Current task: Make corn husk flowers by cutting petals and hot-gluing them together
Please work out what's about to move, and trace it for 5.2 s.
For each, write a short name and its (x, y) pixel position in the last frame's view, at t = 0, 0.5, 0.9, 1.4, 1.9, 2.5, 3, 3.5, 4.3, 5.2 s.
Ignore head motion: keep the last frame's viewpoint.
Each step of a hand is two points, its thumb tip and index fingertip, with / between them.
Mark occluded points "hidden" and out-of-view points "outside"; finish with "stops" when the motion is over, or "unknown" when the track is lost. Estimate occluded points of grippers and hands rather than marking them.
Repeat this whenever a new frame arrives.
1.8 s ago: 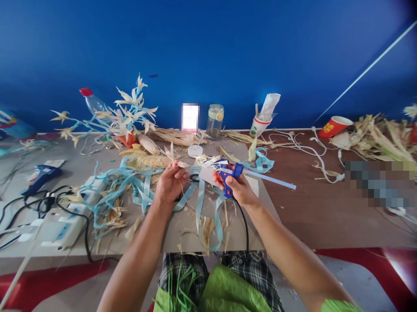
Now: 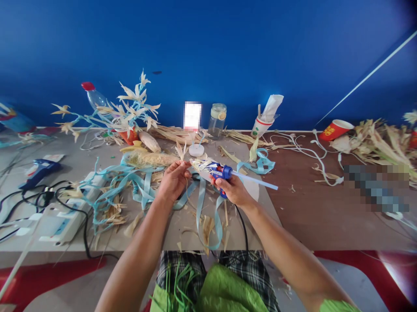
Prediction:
blue hot glue gun: (220, 173) (220, 174) (220, 174) (219, 174) (226, 170) (221, 176) (228, 182) stops
corn husk flower: (181, 153) (179, 153) (182, 153) (177, 152) (170, 152) (171, 151) (176, 151) (172, 151) (192, 163) (204, 168)
left hand: (188, 164)/(185, 164) (186, 163)/(182, 164) (188, 164)/(185, 164) (183, 163)/(179, 163) (178, 163)/(174, 161) (178, 162)/(175, 161) (180, 164)/(178, 163) (180, 162)/(175, 161) (190, 173)/(188, 161) (197, 175)/(197, 165)
right hand: (215, 179)/(208, 178) (215, 180)/(209, 181) (216, 178)/(210, 181) (215, 179)/(209, 181) (218, 180)/(221, 174) (224, 182)/(226, 175) (186, 170)/(183, 164) (196, 161)/(193, 162) (203, 163)/(203, 167) (210, 166)/(210, 168)

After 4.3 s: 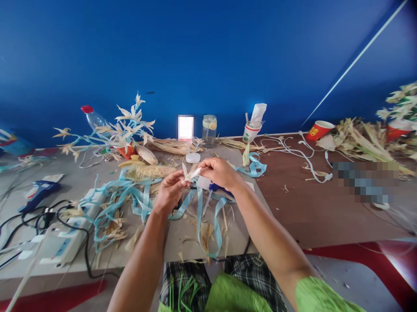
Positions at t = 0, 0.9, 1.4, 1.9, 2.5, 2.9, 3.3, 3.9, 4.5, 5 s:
corn husk flower: (188, 173) (199, 177) (195, 173) (195, 174) (197, 177) (198, 178) (197, 178) (197, 176) stops
left hand: (187, 183)/(184, 172) (193, 184)/(192, 175) (191, 178)/(189, 178) (191, 182)/(188, 180) (194, 185)/(190, 183) (195, 186)/(191, 182) (194, 185)/(191, 181) (193, 184)/(192, 180) (191, 182)/(189, 180) (190, 178)/(188, 176)
right hand: (198, 172)/(198, 176) (205, 174)/(205, 176) (212, 173)/(212, 175) (203, 174)/(204, 176) (203, 175)/(205, 177) (202, 175)/(202, 176) (200, 176)/(202, 177) (200, 175)/(202, 176) (196, 174)/(199, 177) (197, 174)/(201, 174)

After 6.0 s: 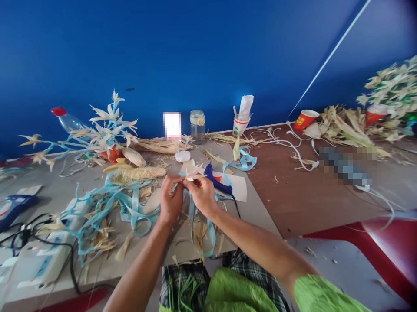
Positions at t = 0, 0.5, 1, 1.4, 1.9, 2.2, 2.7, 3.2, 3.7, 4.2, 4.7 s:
corn husk flower: (192, 171) (191, 169) (188, 169) (182, 170) (191, 177) (192, 180) (189, 177) (190, 176) (184, 171) (182, 176) (179, 172)
right hand: (184, 180)/(184, 182) (189, 177)/(188, 181) (186, 178)/(189, 183) (189, 180)/(188, 182) (199, 170)/(197, 175) (198, 172)/(199, 175) (207, 156)/(199, 171) (195, 174)/(193, 179) (191, 181)/(188, 177) (188, 185)/(185, 180) (188, 185)/(185, 182)

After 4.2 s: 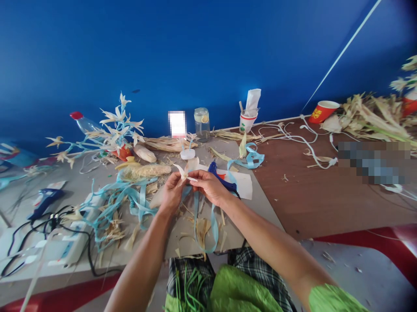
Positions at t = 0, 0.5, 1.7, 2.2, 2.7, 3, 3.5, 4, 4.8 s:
corn husk flower: (184, 173) (181, 170) (151, 163) (156, 161) (160, 162) stops
light blue ribbon strip: (214, 225) (214, 225) (214, 225) (214, 225) (214, 220) (195, 206) (189, 205) (187, 203) (203, 208)
left hand: (187, 179)/(185, 176) (183, 175)/(184, 178) (158, 168)/(158, 173) (158, 168)/(162, 173) (163, 170)/(163, 172) stops
right hand: (190, 182)/(187, 177) (189, 182)/(188, 179) (193, 174)/(191, 172) (196, 158)/(194, 161) (188, 172)/(186, 174) (189, 153)/(187, 153) (186, 151)/(187, 151) (182, 149)/(185, 149) (195, 135)/(198, 156)

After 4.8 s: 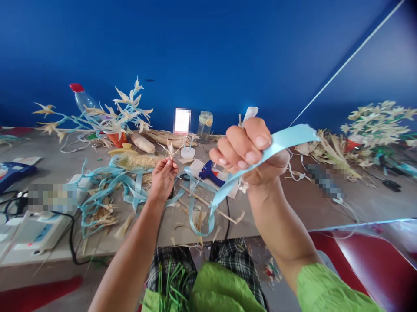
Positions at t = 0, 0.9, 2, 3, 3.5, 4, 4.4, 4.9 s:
blue hot glue gun: (210, 174) (210, 174) hidden (209, 171) (227, 159) (241, 152) (212, 170) (210, 172)
corn husk flower: (170, 151) (181, 154) (181, 155) (176, 154) (173, 154) (171, 153) (172, 153) (177, 154)
light blue ribbon strip: (225, 188) (211, 204) (212, 200) (209, 202) (208, 194) (203, 196) (202, 200) (204, 200)
left hand: (174, 160)/(172, 161) (183, 163)/(181, 162) (183, 164)/(181, 163) (178, 164)/(175, 162) (176, 164)/(173, 162) (174, 162)/(171, 160) (175, 162)/(173, 161) (179, 163)/(177, 163)
right hand: (247, 123)/(234, 143) (190, 161)/(189, 164) (198, 156)/(196, 159) (210, 176)/(212, 174) (221, 160)/(220, 157) (235, 152)/(232, 153) (202, 174)/(199, 175) (201, 175)/(199, 180)

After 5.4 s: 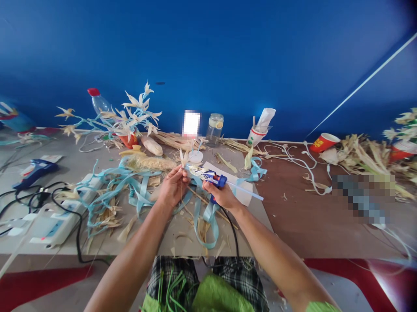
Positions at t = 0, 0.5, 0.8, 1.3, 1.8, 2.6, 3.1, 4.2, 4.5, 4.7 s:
blue hot glue gun: (215, 181) (214, 181) (214, 181) (216, 181) (217, 180) (227, 169) (217, 178) (229, 181) stops
corn husk flower: (184, 159) (185, 159) (184, 159) (184, 158) (185, 159) (183, 159) (181, 159) (187, 160) (190, 160) (194, 160)

